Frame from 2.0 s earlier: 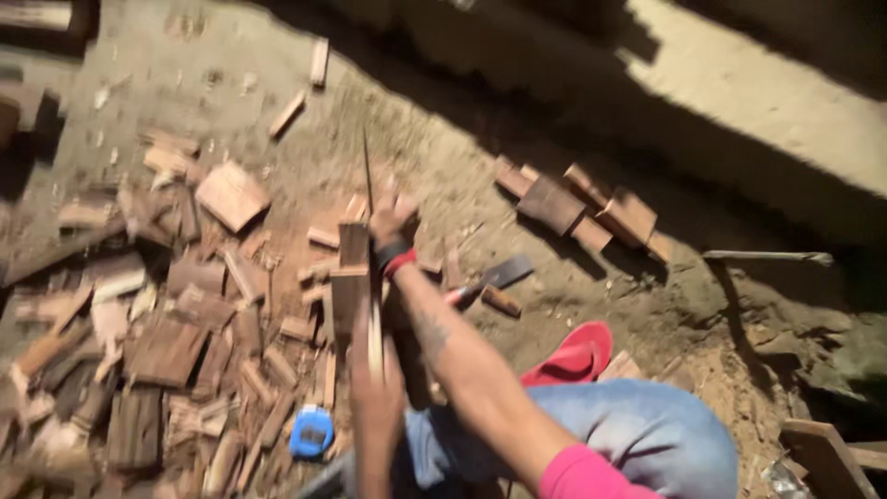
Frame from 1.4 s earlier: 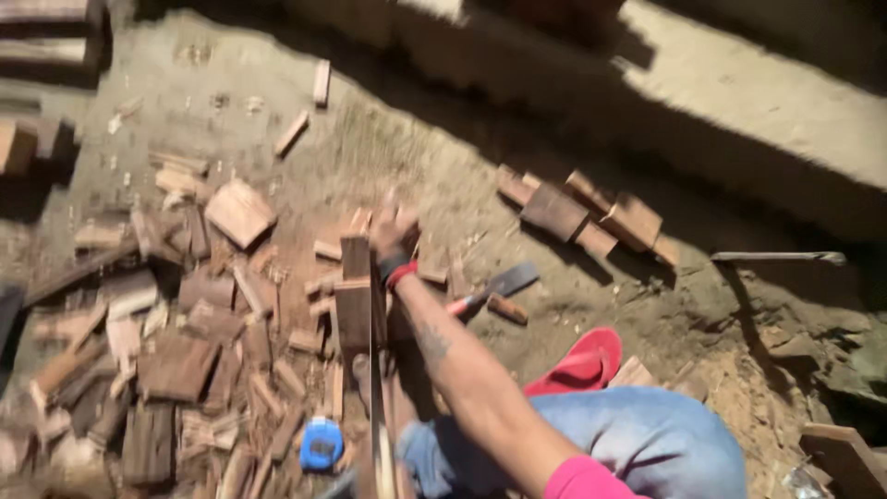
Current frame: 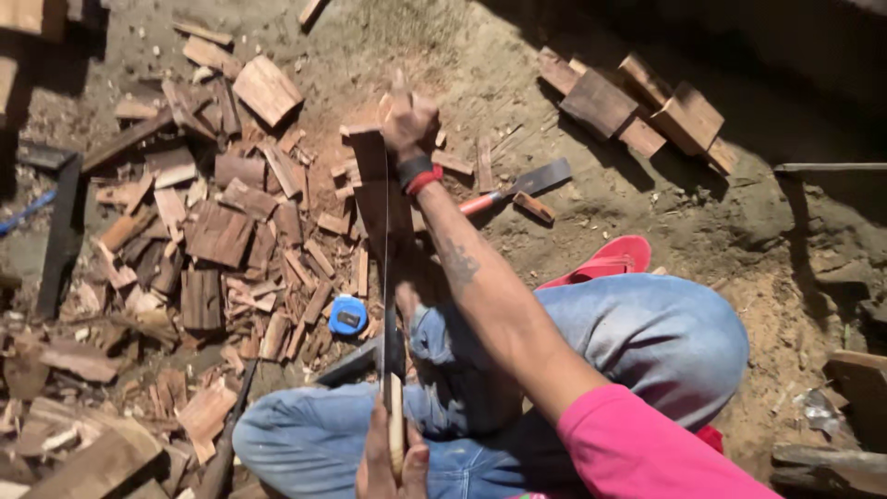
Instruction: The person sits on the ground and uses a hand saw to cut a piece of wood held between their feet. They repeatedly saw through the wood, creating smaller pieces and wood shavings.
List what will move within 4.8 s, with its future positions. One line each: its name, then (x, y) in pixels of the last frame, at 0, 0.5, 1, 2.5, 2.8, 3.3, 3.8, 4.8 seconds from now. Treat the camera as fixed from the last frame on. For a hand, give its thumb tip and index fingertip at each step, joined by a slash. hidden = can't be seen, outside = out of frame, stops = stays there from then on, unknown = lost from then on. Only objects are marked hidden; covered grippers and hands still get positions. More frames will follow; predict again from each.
hand saw with pale wooden handle: (389, 305) (377, 169) (366, 155) (327, 426) (259, 377) (345, 307) (349, 257) (348, 301)
notched brown wooden board: (374, 180) (364, 178) (361, 191) (377, 160) (358, 118) (399, 187) (394, 198) (390, 196)
left hand: (416, 448)/(370, 408) (406, 280)/(380, 243) (392, 250)/(366, 205) outside/(337, 483) outside (390, 430)/(350, 401) (377, 351)/(347, 322) (388, 420)/(349, 392)
right hand: (400, 75)/(394, 116) (412, 75)/(399, 117) (398, 101)/(399, 121) (389, 169)/(408, 147) (383, 138)/(384, 96) (381, 187)/(374, 164) (370, 211)/(358, 190) (388, 204)/(351, 188)

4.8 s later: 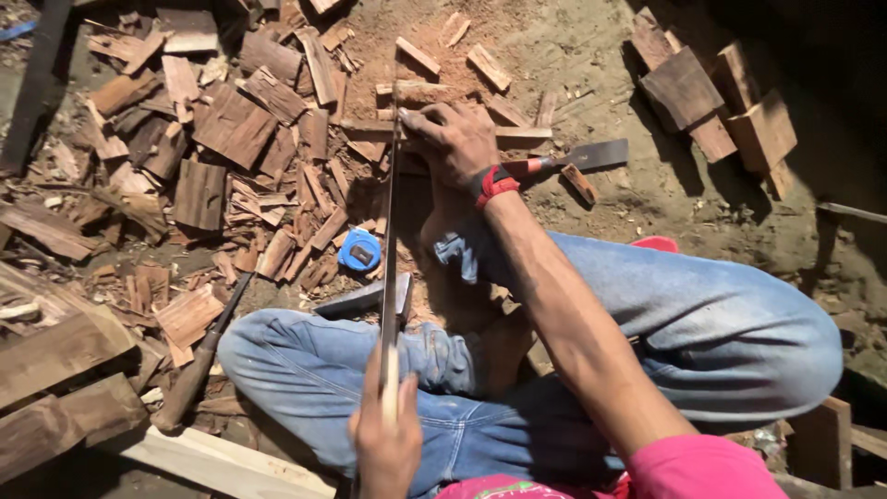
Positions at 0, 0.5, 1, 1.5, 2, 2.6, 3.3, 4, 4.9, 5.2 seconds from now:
hand saw with pale wooden handle: (392, 243) (392, 262) (390, 245) (388, 204) (395, 152) (397, 229) (398, 233) (337, 182) (284, 254) (293, 249)
notched brown wooden board: (443, 134) (446, 136) (440, 140) (439, 138) (449, 137) (448, 137) (449, 141) (441, 144) (451, 90) (463, 112)
left hand: (413, 370)/(380, 335) (412, 392)/(376, 362) (407, 364)/(383, 335) (395, 312)/(371, 281) (409, 247)/(387, 217) (411, 352)/(387, 317) (420, 342)/(394, 301) (385, 285)/(352, 271) (358, 349)/(344, 362) (359, 354)/(344, 364)
right hand: (438, 143)/(405, 115) (422, 143)/(403, 116) (418, 142)/(403, 112) (416, 128)/(407, 93) (429, 128)/(421, 97) (423, 132)/(422, 102) (423, 141)/(421, 110) (415, 145)/(414, 113) (530, 80)/(540, 56) (503, 30)/(506, 22)

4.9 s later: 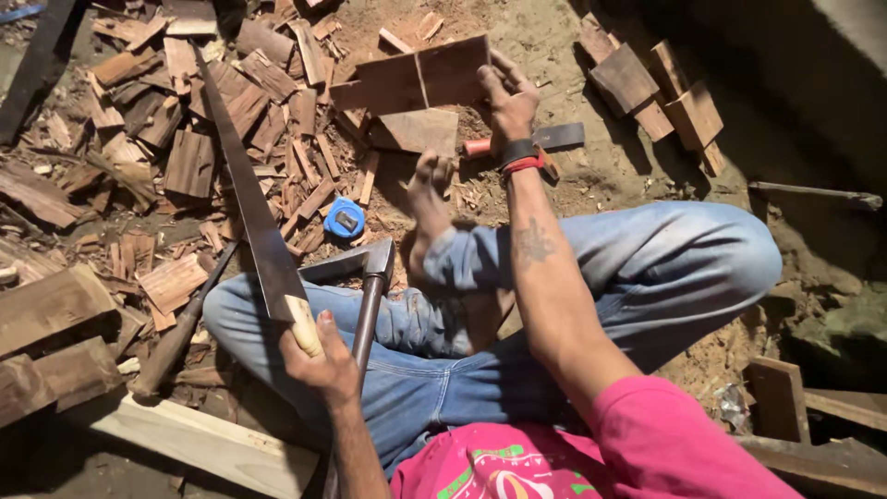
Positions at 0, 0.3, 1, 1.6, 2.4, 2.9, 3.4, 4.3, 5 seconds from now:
hand saw with pale wooden handle: (255, 215) (262, 215) (362, 142) (418, 90) (427, 66) (431, 64) (424, 42) (434, 43) (412, 185)
notched brown wooden board: (416, 79) (426, 100) (410, 128) (415, 132) (419, 134) (422, 133) (420, 127) (422, 123) (417, 149)
left hand: (326, 310)/(311, 324) (326, 318)/(311, 330) (372, 255)/(338, 219) (412, 207)/(399, 166) (424, 154)/(414, 114) (428, 149)/(417, 110) (424, 131)/(411, 85) (428, 136)/(423, 95) (397, 289)/(386, 251)
right hand: (486, 72)/(493, 53) (461, 27)/(464, 21) (439, 65)/(430, 62) (442, 70)/(449, 74) (449, 73)/(452, 75) (449, 75)/(456, 80) (445, 72)/(452, 73) (449, 81)/(454, 84) (447, 76)/(449, 81)

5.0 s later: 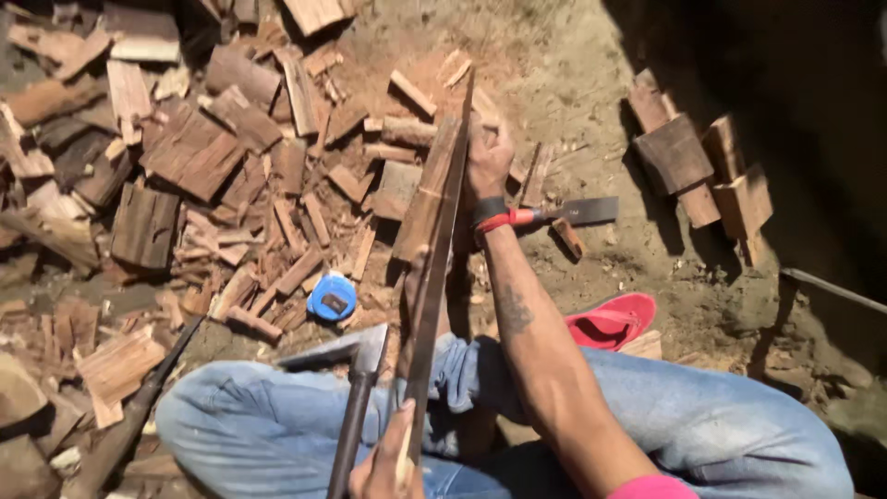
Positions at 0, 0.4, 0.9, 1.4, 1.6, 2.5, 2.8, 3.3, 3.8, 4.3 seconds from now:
hand saw with pale wooden handle: (435, 277) (456, 170) (463, 152) (464, 119) (432, 232) (490, 86) (446, 264) (441, 291) (430, 299) (434, 282)
notched brown wooden board: (430, 190) (430, 183) (430, 180) (431, 172) (432, 177) (443, 154) (438, 160) stops
left hand: (409, 398)/(402, 362) (442, 284)/(437, 237) (445, 258)/(443, 211) (452, 221)/(453, 164) (413, 372)/(399, 333) (470, 184)/(468, 134) (414, 422)/(407, 385) (408, 408)/(409, 366) (404, 409)/(397, 364) (417, 368)/(411, 327)
right hand: (473, 116)/(475, 118) (469, 121)/(479, 121) (477, 118)/(481, 121) (476, 119)/(481, 120) (472, 107)/(476, 113) (500, 72)/(501, 102) (505, 76)/(498, 97) stops

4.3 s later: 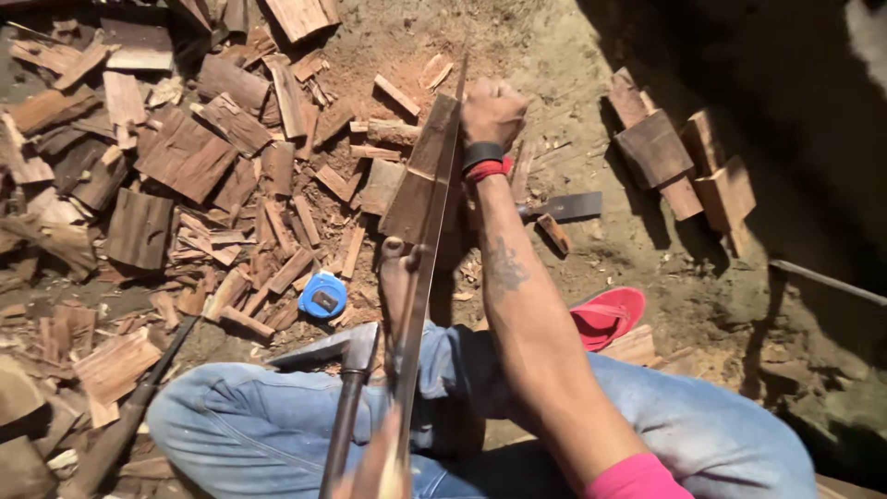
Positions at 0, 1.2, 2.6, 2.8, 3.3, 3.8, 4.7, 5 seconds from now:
hand saw with pale wooden handle: (423, 284) (439, 162) (446, 138) (438, 148) (442, 133) (449, 94) (437, 148) (417, 248)
left hand: (410, 370)/(402, 328) (420, 294)/(423, 245) (435, 248)/(434, 186) (419, 285)/(421, 217) (420, 269)/(419, 204) (439, 202)/(434, 140) (421, 272)/(418, 214) (396, 402)/(396, 368)

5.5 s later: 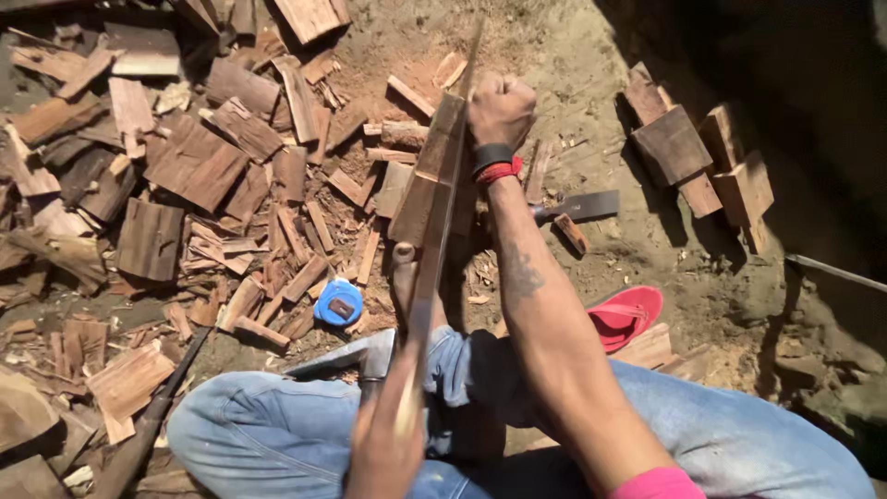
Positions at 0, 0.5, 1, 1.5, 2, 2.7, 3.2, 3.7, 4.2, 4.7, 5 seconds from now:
hand saw with pale wooden handle: (438, 236) (438, 191) (453, 148) (442, 265) (430, 254) (441, 200) (434, 253) (476, 82) (465, 77) (467, 89) (423, 310)
notched brown wooden board: (430, 172) (427, 165) (435, 167) (439, 163) (431, 167) (429, 166) (433, 164) (444, 147) (430, 147) (435, 153) (429, 174)
left hand: (428, 374)/(414, 330) (428, 314)/(421, 273) (446, 265)/(436, 209) (430, 427)/(418, 387) (418, 391)/(400, 359) (425, 337)/(427, 305) (408, 419)/(404, 383) (461, 182)/(464, 123) (446, 196)/(450, 136) (447, 185)/(456, 120) (408, 394)/(396, 356)

